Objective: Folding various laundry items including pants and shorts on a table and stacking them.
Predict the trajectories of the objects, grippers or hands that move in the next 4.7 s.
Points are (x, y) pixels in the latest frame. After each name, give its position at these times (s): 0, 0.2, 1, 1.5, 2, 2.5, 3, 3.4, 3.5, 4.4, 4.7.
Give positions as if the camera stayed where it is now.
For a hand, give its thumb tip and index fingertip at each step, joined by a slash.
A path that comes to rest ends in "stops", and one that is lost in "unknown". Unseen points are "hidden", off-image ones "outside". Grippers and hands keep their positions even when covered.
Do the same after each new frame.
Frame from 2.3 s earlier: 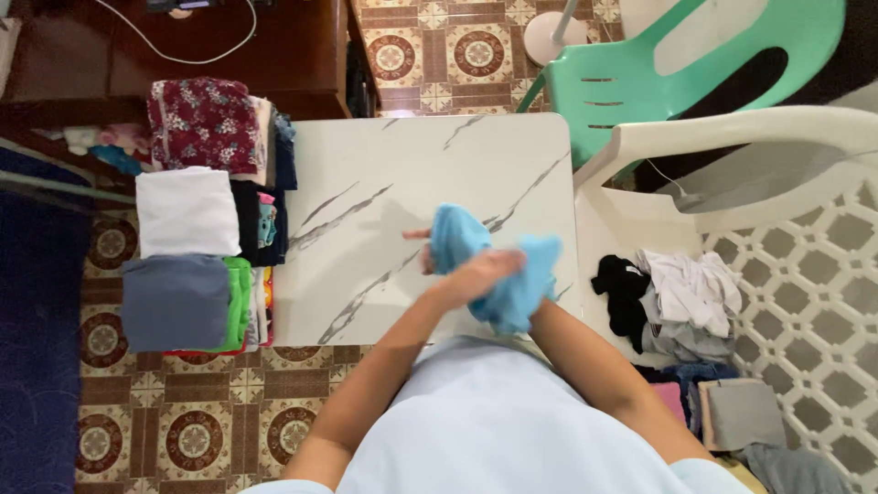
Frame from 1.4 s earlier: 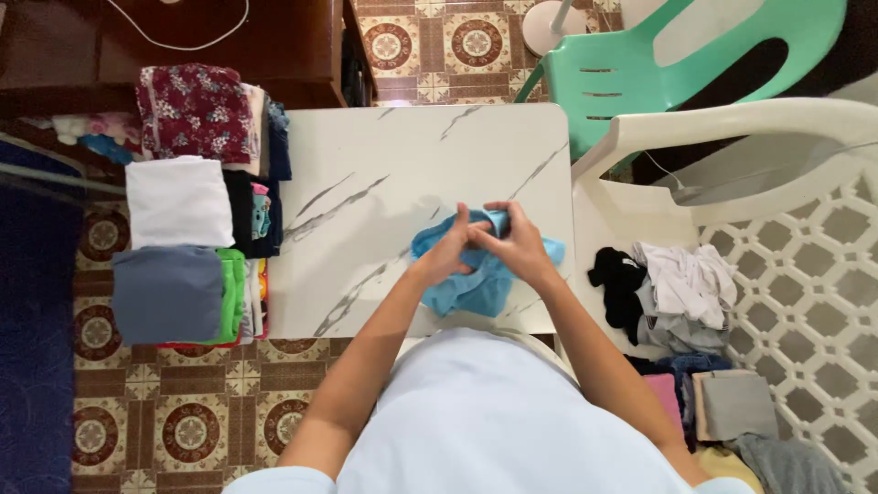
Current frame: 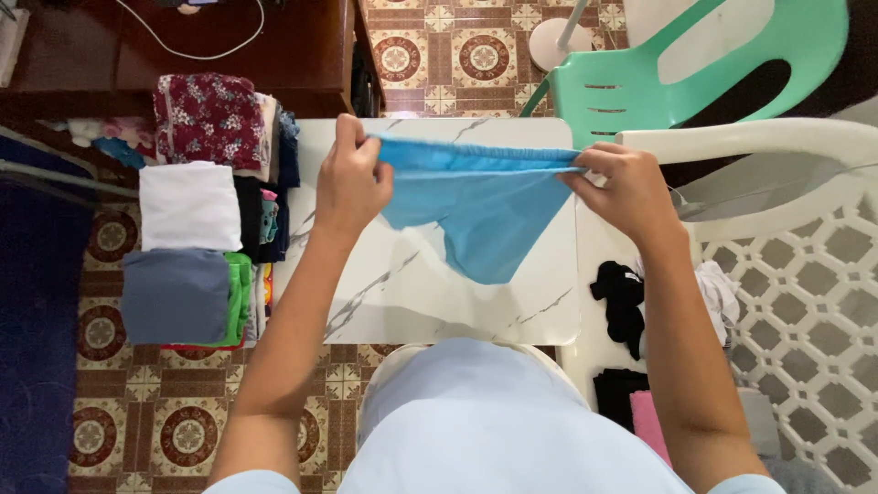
light blue shorts: (483, 195) (501, 212) (475, 218) (476, 208) (479, 208) (474, 210) (474, 221) (475, 221) (478, 222) (464, 240) (470, 224)
left hand: (378, 158)/(373, 148) (404, 188)/(391, 191) (416, 269)/(411, 273) (414, 271)/(403, 270) (405, 267)/(403, 271) (406, 266)/(405, 268) (395, 263)/(395, 268) (404, 282)/(400, 252) (401, 284)/(408, 258) (385, 286)/(380, 282) (391, 213)/(388, 218)
right hand: (563, 177)/(574, 168) (608, 184)/(609, 171) (430, 191)/(424, 184) (558, 261)/(560, 277) (571, 237)/(565, 244) (524, 273)/(525, 268) (551, 291)/(548, 297) (535, 312)/(541, 314) (550, 306)/(553, 308) (548, 319)/(546, 309) (547, 209)/(547, 211)

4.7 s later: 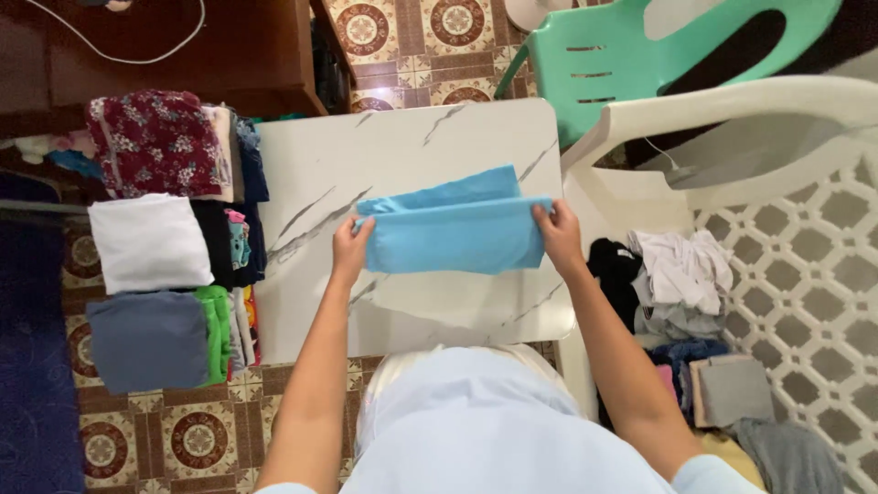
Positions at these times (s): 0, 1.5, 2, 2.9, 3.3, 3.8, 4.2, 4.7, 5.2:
light blue shorts: (456, 229) (445, 227) (436, 230) (444, 243) (446, 268) (438, 278) (441, 281) (430, 275) (430, 269)
left hand: (373, 223)/(371, 228) (369, 216)/(361, 200) (457, 259)/(447, 225) (485, 297)/(481, 276) (469, 330)/(471, 317) (448, 313)/(447, 323) (460, 319)/(448, 325) (464, 326)/(455, 307) (446, 323)/(443, 295)
right hand: (534, 208)/(534, 210) (516, 227)/(528, 210) (499, 210)/(514, 190) (522, 255)/(529, 243) (524, 248)/(508, 247) (476, 261)/(483, 252) (493, 263)/(496, 255) (495, 307)/(466, 279) (496, 287)/(469, 273)

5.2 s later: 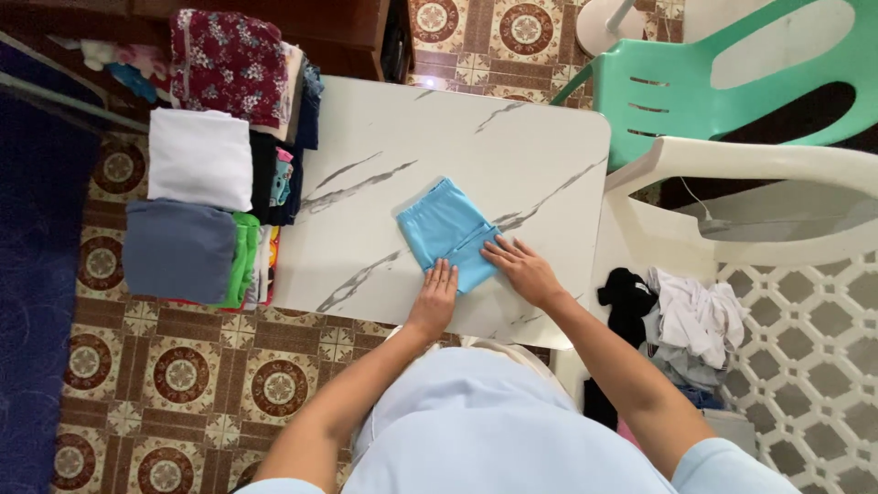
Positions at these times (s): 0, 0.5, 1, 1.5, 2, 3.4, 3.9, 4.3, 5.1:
light blue shorts: (447, 233) (442, 254) (444, 265) (339, 204) (203, 151) (215, 126) stops
grey shorts with striped trim: (683, 368) (683, 368) (683, 368) (683, 368) (683, 368) (683, 368) (683, 368) (724, 336) outside
left hand: (447, 293)/(450, 265) (403, 258)/(408, 259) (419, 261)/(417, 270) (276, 184)/(295, 208) (132, 119)/(153, 136) (634, 286)/(637, 280) (641, 311)/(639, 308) (632, 309)/(629, 307) (619, 296)/(616, 297)
right hand: (505, 268)/(482, 248) (472, 229)/(472, 231) (459, 248)/(472, 242) (360, 200)/(356, 193) (226, 151)/(236, 150) (645, 311)/(637, 309) (624, 323)/(625, 318) (641, 325)/(637, 320) (836, 397)/(833, 392)

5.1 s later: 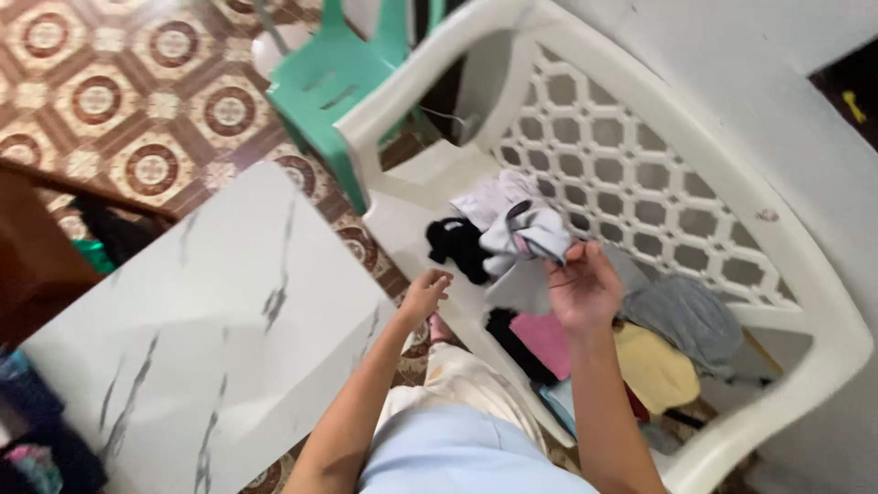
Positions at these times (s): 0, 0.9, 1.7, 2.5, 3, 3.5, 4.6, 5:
grey shorts with striped trim: (525, 247) (270, 330) (279, 340) (269, 359) (268, 329) (275, 294) (294, 348) (276, 356)
left hand: (446, 278)/(450, 276) (196, 398)/(210, 386) (205, 392)/(194, 374) (166, 387)/(176, 362) (194, 375)/(193, 380) (258, 381)/(262, 382) (212, 369)/(247, 353) (172, 393)/(186, 368)
right hand: (596, 247)/(587, 250) (313, 285)/(316, 278) (233, 386)/(230, 382) (227, 377)/(200, 380) (269, 342)/(251, 328) (210, 320)/(166, 342) (266, 333)/(259, 345) (273, 313)/(258, 332)

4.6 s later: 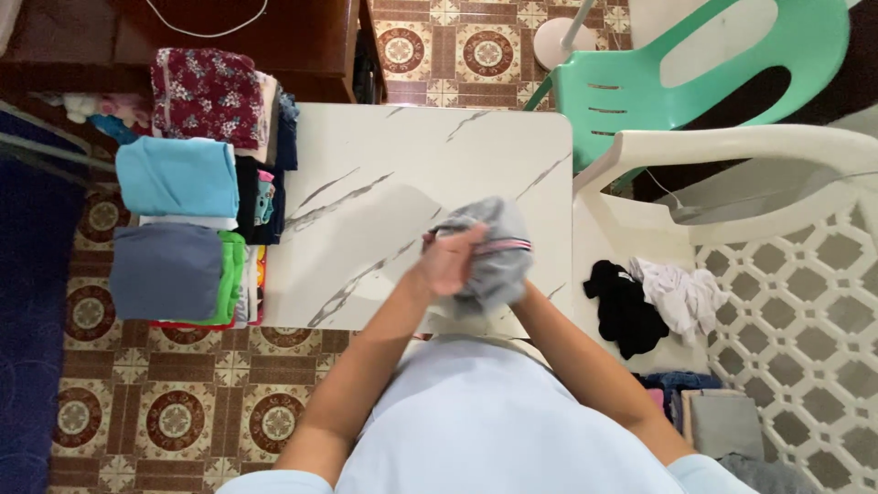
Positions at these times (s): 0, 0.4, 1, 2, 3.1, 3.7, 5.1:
grey shorts with striped trim: (487, 254) (473, 248) (480, 258) (458, 202) (480, 221) (478, 220) (462, 206)
left hand: (478, 223)/(501, 232) (431, 213)/(444, 205) (464, 179)/(503, 191) (387, 166)/(375, 159) (403, 248)/(401, 248) (407, 282)/(433, 246) (399, 184)/(386, 185)
right hand: (492, 227)/(471, 231) (521, 220)/(490, 223) (513, 225)/(532, 197) (559, 188)/(554, 186) (450, 223)/(445, 206) (486, 333)/(490, 312) (498, 161)/(506, 159)

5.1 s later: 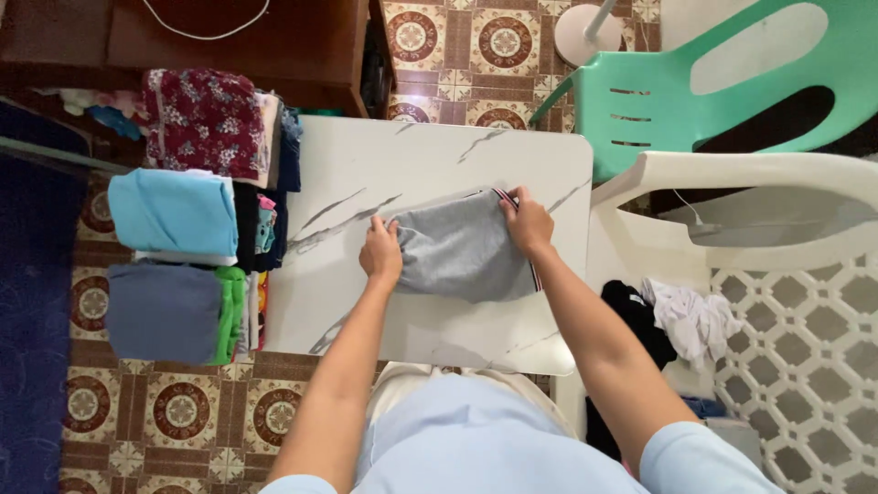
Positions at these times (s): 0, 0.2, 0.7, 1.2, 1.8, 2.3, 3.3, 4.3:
grey shorts with striped trim: (462, 247) (454, 247) (449, 253) (447, 244) (445, 242) (438, 242) (433, 237) (441, 249)
left hand: (395, 222)/(382, 222) (410, 227)/(392, 210) (446, 276)/(426, 233) (463, 319)/(469, 271) (451, 263)/(452, 274) (455, 277)/(456, 269) (462, 295)/(459, 263) (456, 301)/(503, 288)
right hand: (500, 202)/(509, 198) (490, 214)/(502, 195) (474, 258)/(476, 222) (508, 276)/(529, 261) (514, 272)/(513, 259) (494, 270)/(497, 255) (505, 251)/(496, 250) (507, 283)/(530, 274)

